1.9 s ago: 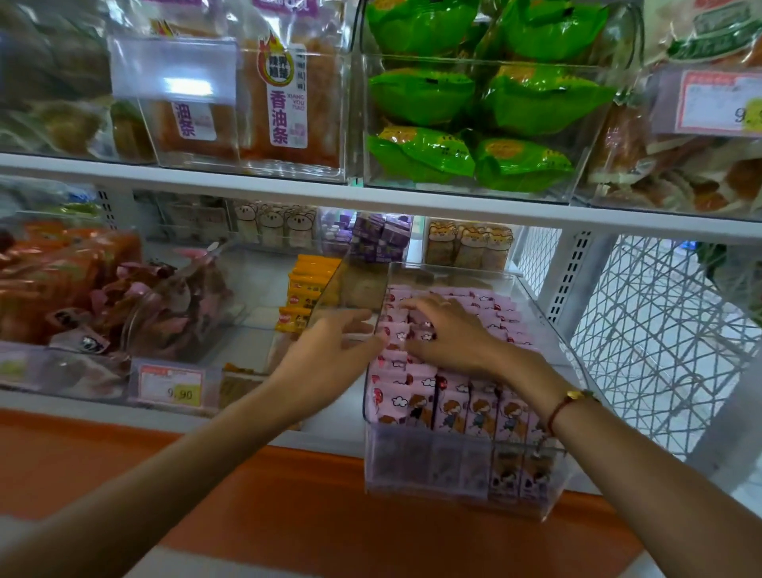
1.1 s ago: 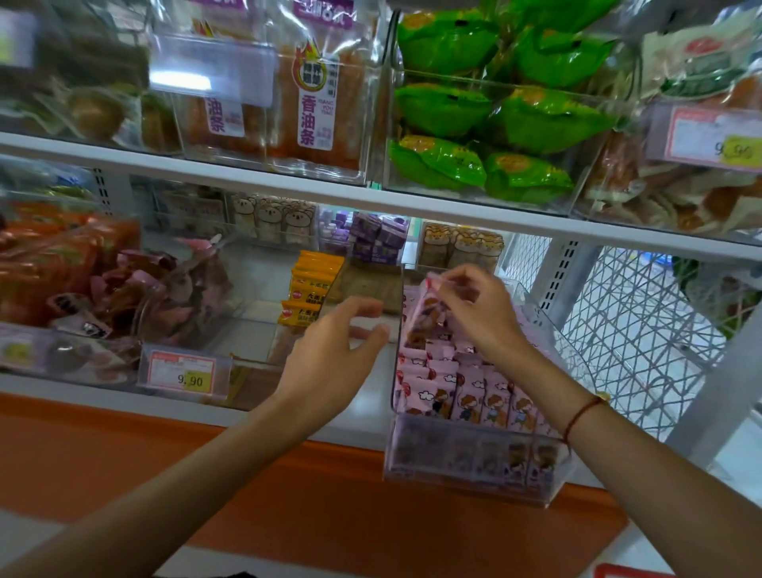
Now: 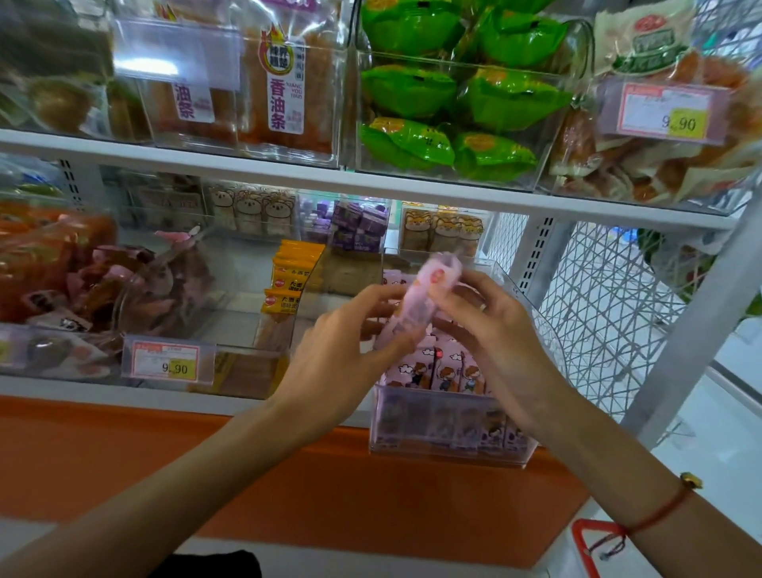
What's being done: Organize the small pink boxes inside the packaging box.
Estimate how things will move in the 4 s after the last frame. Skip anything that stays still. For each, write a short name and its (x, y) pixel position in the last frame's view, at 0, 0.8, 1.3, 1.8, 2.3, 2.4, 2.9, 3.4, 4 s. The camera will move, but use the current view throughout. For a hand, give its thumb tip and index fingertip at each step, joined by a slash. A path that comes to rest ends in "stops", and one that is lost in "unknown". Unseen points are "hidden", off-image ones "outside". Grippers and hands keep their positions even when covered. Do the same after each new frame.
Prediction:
small pink snack box: (419, 303) (423, 302) (418, 289) (423, 293) (411, 287) (397, 288) (382, 316) hidden hidden
small pink snack box: hidden hidden hidden hidden hidden hidden hidden (379, 330) (417, 299)
left hand: (423, 333)/(416, 284) (415, 340)/(415, 293) (416, 326)/(392, 258) (407, 321)/(391, 271) (375, 331)/(391, 310) (374, 330)/(385, 307) (368, 321)/(390, 295) (363, 336)/(370, 310) (394, 319)/(394, 284)
right hand: (436, 295)/(430, 274) (433, 320)/(423, 274) (446, 321)/(445, 284) (454, 315)/(452, 273) (412, 277)/(425, 255) (393, 285)/(400, 261) (374, 308)/(375, 302) (372, 325)/(377, 324) (458, 272)/(447, 269)

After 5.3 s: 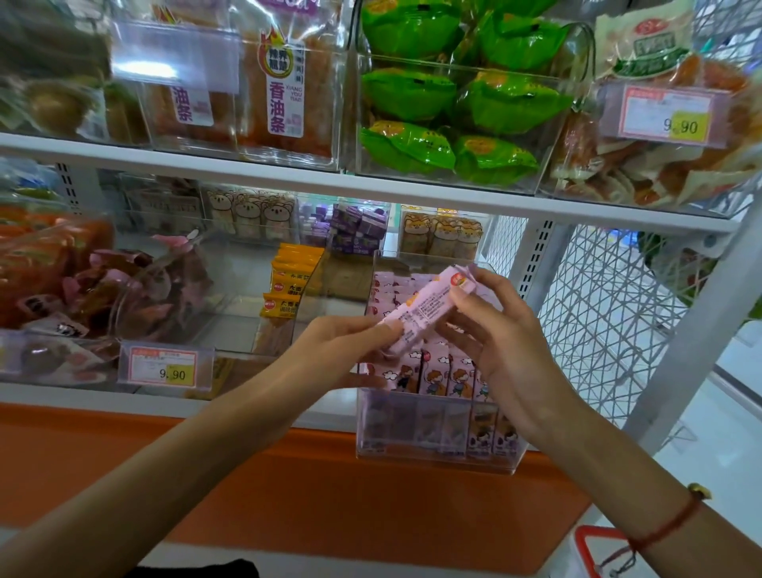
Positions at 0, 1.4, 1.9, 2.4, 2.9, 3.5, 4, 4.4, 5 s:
small pink snack box: (426, 310) (425, 300) (383, 272) (383, 286) (388, 290) (382, 328) hidden hidden hidden
small pink snack box: hidden hidden hidden hidden hidden hidden hidden (384, 350) (431, 303)
left hand: (402, 327)/(413, 324) (427, 344)/(407, 301) (399, 334)/(406, 291) (380, 291)/(378, 247) (394, 292)/(400, 262) (374, 294)/(365, 265) (364, 332)/(371, 300) (361, 331)/(358, 304) (402, 325)/(414, 302)
right hand: (451, 293)/(446, 273) (464, 280)/(470, 270) (405, 315)/(416, 254) (419, 314)/(413, 268) (415, 351)/(415, 316) (415, 321)/(406, 301) (375, 315)/(371, 308) (371, 330)/(379, 329) (464, 275)/(449, 277)

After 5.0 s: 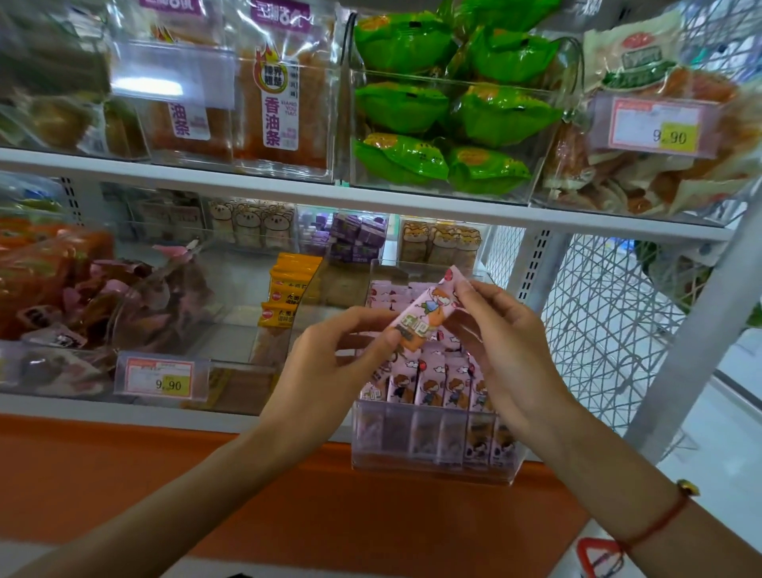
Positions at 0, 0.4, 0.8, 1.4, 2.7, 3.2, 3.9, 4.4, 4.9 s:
small pink snack box: (424, 313) (409, 319) (417, 337) (415, 304) (367, 286) (326, 285) (380, 313) hidden hidden
small pink snack box: hidden hidden hidden hidden hidden hidden hidden (376, 370) (380, 346)
left hand: (394, 335)/(406, 312) (410, 348)/(399, 292) (406, 336)/(418, 345) (380, 321)/(401, 332) (375, 315)/(353, 243) (343, 303)/(326, 257) (389, 327)/(392, 281) (400, 367)/(400, 336) (384, 325)/(380, 299)
right hand: (457, 285)/(442, 287) (429, 299)/(420, 299) (431, 303)/(414, 317) (440, 299)/(433, 281) (382, 335)/(387, 301) (380, 351)/(373, 323) (382, 385)/(383, 357) (398, 369)/(391, 345) (409, 366)/(401, 345)

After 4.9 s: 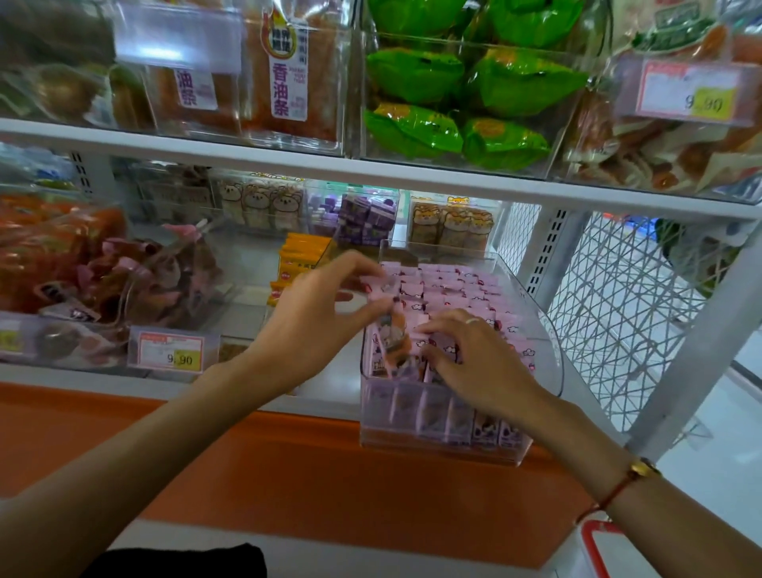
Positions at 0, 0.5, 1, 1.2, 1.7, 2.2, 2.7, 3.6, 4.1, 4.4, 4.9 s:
small pink snack box: (389, 322) (397, 294) (418, 285) (410, 300) (416, 318) (408, 284) (426, 287) (383, 331) (378, 356) stops
left hand: (394, 301)/(390, 275) (391, 287)/(376, 242) (419, 304)/(413, 264) (418, 323)/(417, 261) (412, 305)/(418, 331) (392, 308)/(395, 271) (402, 297)/(396, 267) (381, 333)/(376, 293) (379, 318)/(371, 292) (372, 298)/(371, 278) (377, 295)/(375, 286)
right hand: (418, 344)/(410, 324) (400, 301)/(397, 279) (413, 284)/(407, 267) (427, 280)/(431, 265) (447, 278)/(436, 299) (450, 301)/(445, 264) (446, 306)/(443, 261) (377, 332)/(381, 304) (387, 354)/(376, 324) (429, 270)/(421, 262) (408, 264)/(408, 268)

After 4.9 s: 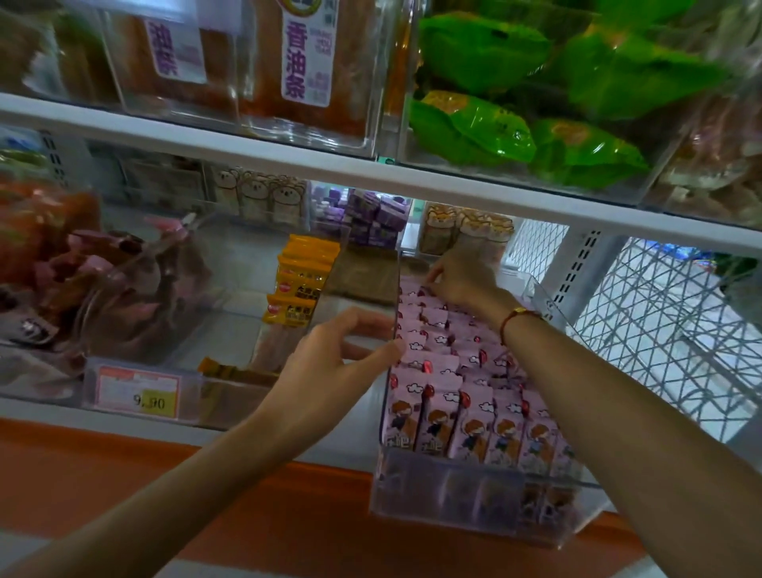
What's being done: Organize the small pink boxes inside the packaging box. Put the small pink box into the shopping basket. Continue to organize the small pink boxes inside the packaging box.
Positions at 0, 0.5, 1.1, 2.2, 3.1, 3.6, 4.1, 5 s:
small pink snack box: (433, 292) (466, 287) (565, 520) outside outside hidden hidden hidden
small pink snack box: hidden hidden hidden hidden hidden hidden (431, 291) (487, 361)
left hand: (406, 341)/(400, 323) (410, 328)/(403, 278) (501, 467)/(544, 386) outside outside (416, 337)/(394, 294) (408, 323)/(407, 307) (511, 421)/(488, 356)
right hand: (427, 281)/(427, 284) (503, 252)/(496, 252) (589, 418)/(557, 363) outside outside (464, 339)/(454, 318) (427, 284)/(427, 286) (554, 311)/(495, 311)

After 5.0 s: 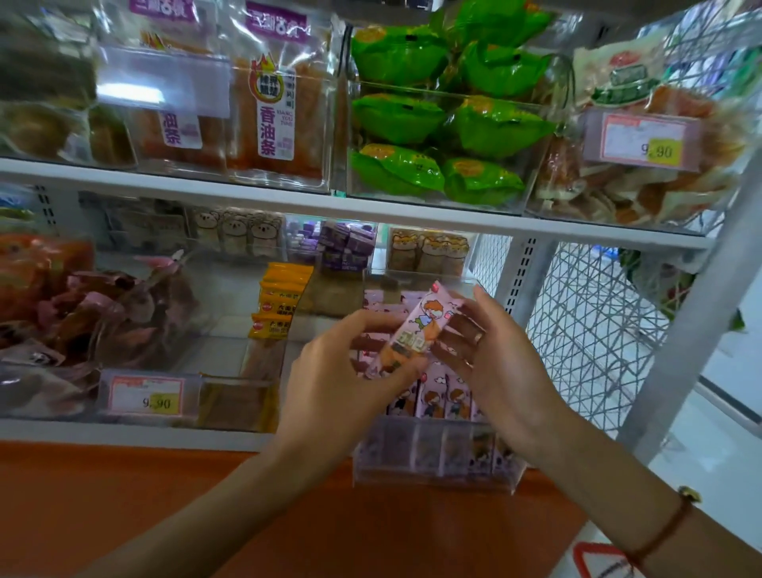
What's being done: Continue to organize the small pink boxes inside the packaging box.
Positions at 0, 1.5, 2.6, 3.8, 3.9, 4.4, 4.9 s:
small pink snack box: (419, 329) (414, 325) (441, 288) hidden hidden hidden hidden
small pink snack box: hidden hidden hidden (392, 308) (392, 302) (430, 314) (412, 329)
left hand: (432, 362)/(416, 321) (413, 357)/(411, 317) (377, 337)/(361, 309) (362, 339)/(361, 313) (367, 340)/(361, 315) (429, 328)/(403, 277) (420, 359)/(413, 320)
right hand: (464, 290)/(427, 296) (442, 338)/(431, 300) (454, 279)/(479, 270) (385, 309)/(388, 306) (388, 294)/(388, 295) (452, 284)/(444, 285) (448, 299)/(423, 304)

